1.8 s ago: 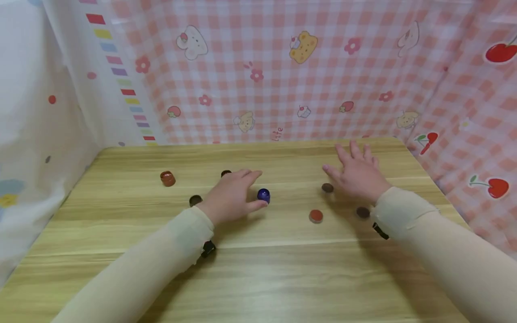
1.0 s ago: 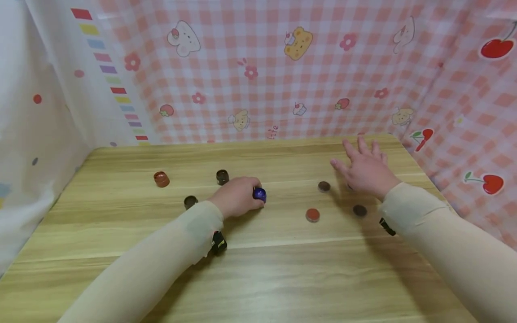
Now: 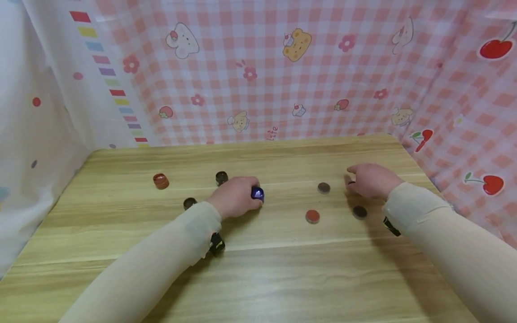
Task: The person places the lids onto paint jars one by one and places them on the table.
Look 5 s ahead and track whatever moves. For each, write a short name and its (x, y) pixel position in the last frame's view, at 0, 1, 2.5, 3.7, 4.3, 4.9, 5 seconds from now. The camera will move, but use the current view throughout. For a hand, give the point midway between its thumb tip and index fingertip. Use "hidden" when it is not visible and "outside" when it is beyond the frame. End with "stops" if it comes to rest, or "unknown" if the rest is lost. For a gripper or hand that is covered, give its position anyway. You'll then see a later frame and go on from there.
blue jar lid: (352, 184) (351, 186) (320, 176) (274, 186) (270, 190) (267, 193) (267, 193)
right hand: (343, 177) (347, 188) (313, 179) (269, 189) (266, 193) stops

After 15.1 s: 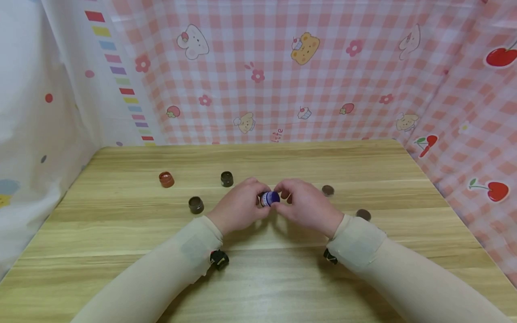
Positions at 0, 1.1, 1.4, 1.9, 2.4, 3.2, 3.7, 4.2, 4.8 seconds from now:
blue jar lid: (275, 197) (275, 198) (275, 197) (275, 196) (275, 197) (275, 198) (275, 199) (273, 201) (263, 199)

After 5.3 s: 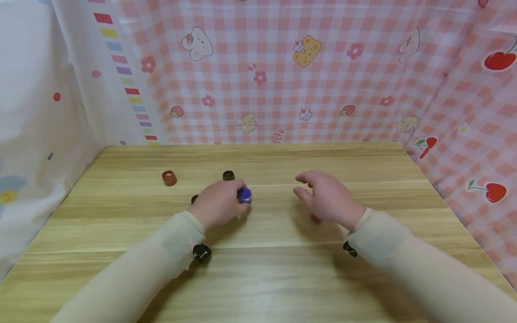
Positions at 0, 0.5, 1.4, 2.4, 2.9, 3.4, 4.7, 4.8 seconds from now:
blue paint jar: (244, 197) (234, 200) (235, 203) stops
blue jar lid: (246, 194) (235, 196) stops
left hand: (248, 199) (237, 200) (235, 204) (223, 194) (208, 198) (205, 204) stops
right hand: (292, 184) (312, 175) (322, 174) (324, 175) unknown

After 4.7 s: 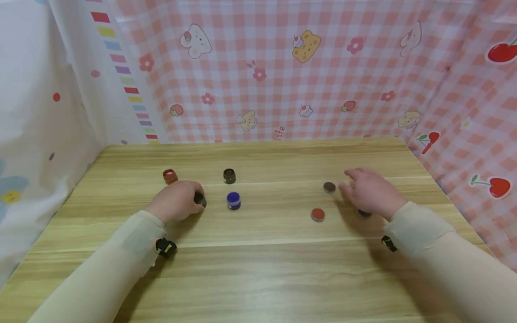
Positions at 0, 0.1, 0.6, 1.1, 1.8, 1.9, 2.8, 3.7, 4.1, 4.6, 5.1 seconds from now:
dark brown paint jar: (200, 199) (200, 199) (199, 199) (200, 199) (200, 199) (200, 198) (209, 195) (239, 205) (248, 207) (253, 210) (255, 213)
dark brown jar lid: (364, 214) (364, 214) (361, 212) (358, 210) (354, 204) (352, 202) (322, 191) (281, 195) (270, 201) (264, 208) (265, 211)
left hand: (206, 202) (206, 202) (205, 202) (205, 202) (205, 202) (205, 201) (217, 197) (244, 206) (253, 211) (260, 213) (262, 215)
right hand: (338, 179) (340, 186) (350, 210) (357, 211) (349, 207) (345, 205) (313, 195) (275, 198) (264, 204) (260, 209) (261, 211)

